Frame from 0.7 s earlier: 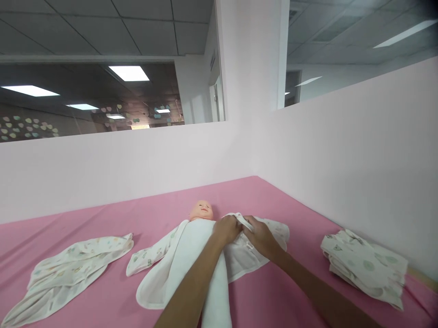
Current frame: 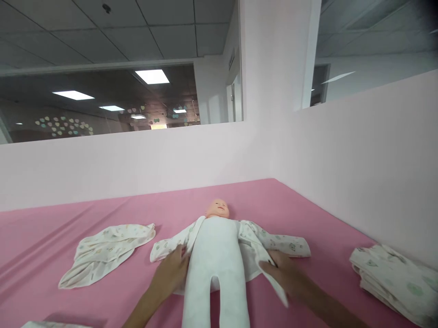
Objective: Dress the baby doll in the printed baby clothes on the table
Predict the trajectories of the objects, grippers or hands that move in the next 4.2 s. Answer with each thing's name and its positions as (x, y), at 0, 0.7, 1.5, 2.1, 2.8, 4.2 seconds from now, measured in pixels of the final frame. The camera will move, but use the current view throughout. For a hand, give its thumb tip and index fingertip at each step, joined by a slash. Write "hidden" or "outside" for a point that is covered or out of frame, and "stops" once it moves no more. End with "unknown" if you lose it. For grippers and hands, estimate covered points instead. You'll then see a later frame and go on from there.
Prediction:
printed baby shirt: (229, 250) (220, 261) (215, 261) (210, 258) (210, 251) (216, 249)
left hand: (188, 253)/(188, 258) (206, 263)/(207, 253) (202, 226)/(199, 228) (198, 225)/(197, 228) (198, 219)/(194, 224) (206, 228)/(213, 225)
right hand: (261, 260)/(260, 269) (228, 243)/(241, 254) (248, 252)/(241, 244) (221, 213)/(225, 219) (219, 211)/(222, 221) (220, 218)/(218, 225)

